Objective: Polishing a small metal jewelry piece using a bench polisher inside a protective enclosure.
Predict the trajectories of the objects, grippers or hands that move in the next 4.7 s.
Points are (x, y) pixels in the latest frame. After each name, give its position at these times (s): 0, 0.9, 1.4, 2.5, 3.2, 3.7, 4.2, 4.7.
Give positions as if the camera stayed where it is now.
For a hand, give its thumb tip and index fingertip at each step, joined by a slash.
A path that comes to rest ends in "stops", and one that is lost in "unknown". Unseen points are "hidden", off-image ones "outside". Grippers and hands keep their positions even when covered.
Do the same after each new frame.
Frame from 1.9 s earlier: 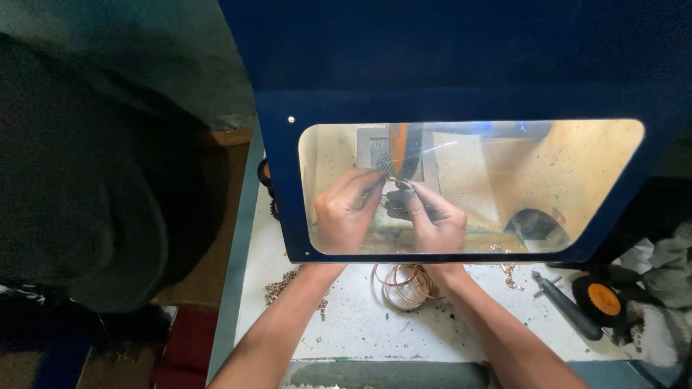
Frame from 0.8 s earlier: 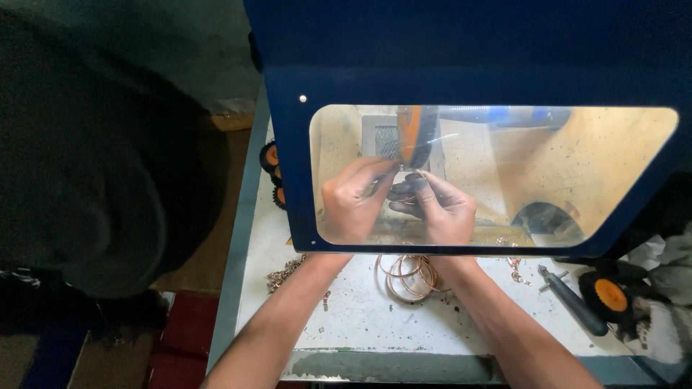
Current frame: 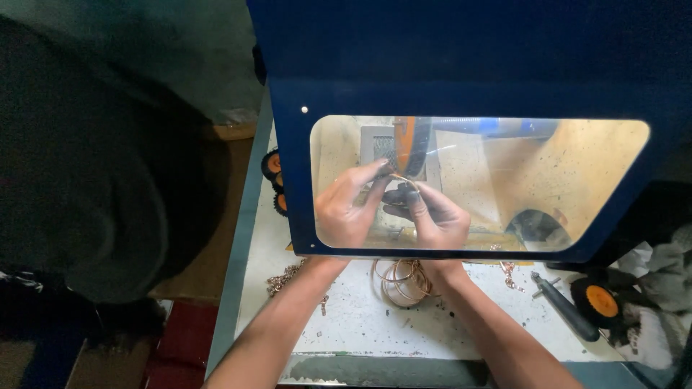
thin rose-gold bangle: (401, 187) (389, 198) (395, 189) (394, 191) (396, 192) (391, 193) (393, 189) (398, 192)
left hand: (391, 176)/(390, 163) (388, 181)/(394, 178) (389, 180)/(387, 170) (393, 180)/(394, 175) (398, 190)/(399, 178) (389, 178)/(390, 171) (388, 169)/(385, 165) (389, 174)/(389, 169)
right hand: (404, 186)/(399, 176) (384, 205)/(389, 198) (401, 187)/(399, 182) (399, 195)/(401, 187) (402, 195)/(404, 180) (409, 191)/(403, 182) (411, 189)/(402, 180) (418, 186)/(406, 178)

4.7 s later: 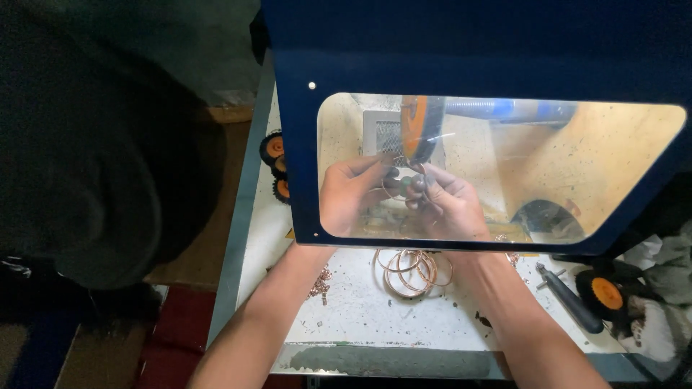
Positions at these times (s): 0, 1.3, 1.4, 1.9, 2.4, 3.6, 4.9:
left hand: (397, 161)/(396, 156) (401, 184)/(396, 155) (406, 184)/(397, 151) (398, 182)/(390, 151) (401, 191)/(395, 151) (410, 181)/(406, 167) (398, 165)/(400, 157)
right hand: (425, 174)/(412, 165) (429, 163)/(411, 163) (425, 170)/(410, 159) (417, 180)/(402, 167) (418, 184)/(406, 161) (384, 195)/(397, 179) (427, 173)/(419, 164)

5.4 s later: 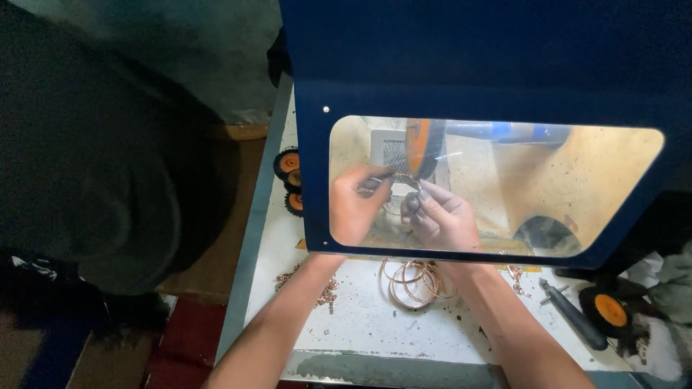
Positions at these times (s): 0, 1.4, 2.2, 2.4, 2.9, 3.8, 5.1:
left hand: (387, 178)/(390, 165) (405, 177)/(402, 171) (398, 191)/(397, 173) (402, 190)/(396, 173) (399, 191)/(395, 172) (399, 191)/(399, 169) (403, 191)/(404, 179)

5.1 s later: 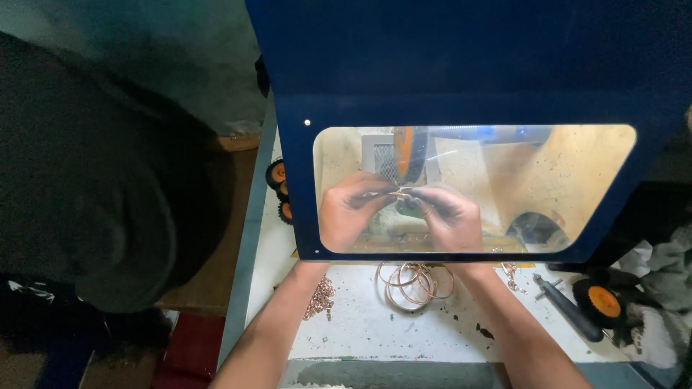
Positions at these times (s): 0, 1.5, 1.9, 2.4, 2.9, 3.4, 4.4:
left hand: (393, 195)/(394, 183) (391, 176)/(387, 165) (388, 181)/(385, 167) (394, 189)/(391, 177) (387, 177)/(382, 167) (401, 186)/(394, 177) (389, 182)/(385, 170)
right hand: (409, 197)/(404, 188) (399, 186)/(394, 180) (403, 194)/(401, 191) (414, 195)/(415, 190) (401, 187)/(401, 182) (421, 187)/(421, 182) (401, 191)/(403, 187)

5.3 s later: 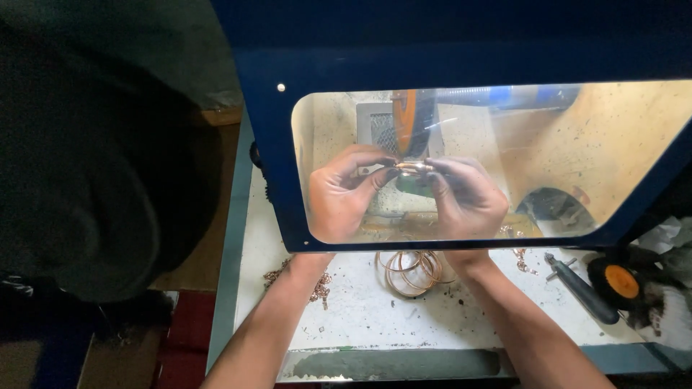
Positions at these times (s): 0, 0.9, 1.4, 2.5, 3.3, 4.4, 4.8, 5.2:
thin rose-gold bangle: (412, 169) (403, 171) (411, 163) (393, 166) (415, 171) (417, 178) (398, 169) (399, 168)
left hand: (399, 171)/(395, 156) (396, 166)/(389, 155) (396, 160)/(392, 150) (381, 154)/(378, 144) (402, 177)/(393, 140) (405, 183)/(390, 129) (386, 159)/(361, 111) (388, 157)/(363, 108)
right hand: (428, 167)/(429, 162) (416, 156)/(416, 147) (417, 156)/(418, 150) (406, 158)/(404, 153) (423, 171)/(422, 169) (418, 176)/(417, 171) (399, 165)/(402, 154) (407, 164)/(407, 155)

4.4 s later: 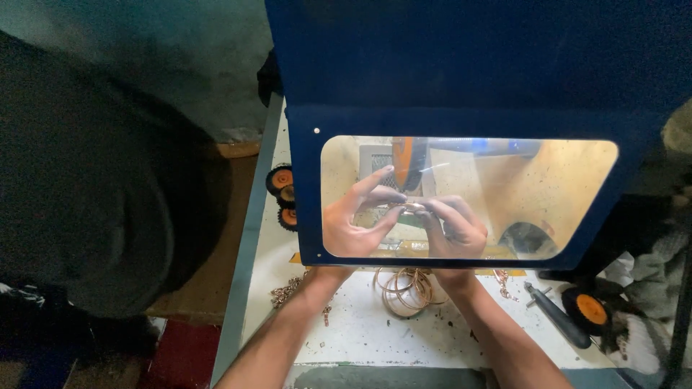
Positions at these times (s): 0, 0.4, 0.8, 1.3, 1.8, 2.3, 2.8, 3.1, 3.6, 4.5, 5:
thin rose-gold bangle: (413, 207) (397, 201) (398, 200) (394, 200) (395, 196) (404, 198) (399, 203) (401, 202) (401, 202) (408, 203) (415, 205)
left hand: (403, 211)/(393, 167) (387, 192)/(368, 152) (389, 190)/(370, 150) (385, 189)/(368, 147) (384, 192)/(362, 148) (395, 196)/(377, 155) (391, 193)/(368, 152) (395, 194)/(369, 151) (391, 194)/(365, 150) (395, 203)/(375, 162) (399, 205)/(383, 168)
right hand: (414, 207)/(413, 202) (397, 197)/(400, 189) (405, 197)/(405, 190) (405, 198)/(403, 192) (402, 198)/(400, 189) (409, 204)/(409, 194) (408, 196)/(405, 188) (415, 197)/(409, 192) (412, 197)/(407, 191) (409, 206)/(407, 197) (415, 208)/(415, 201)

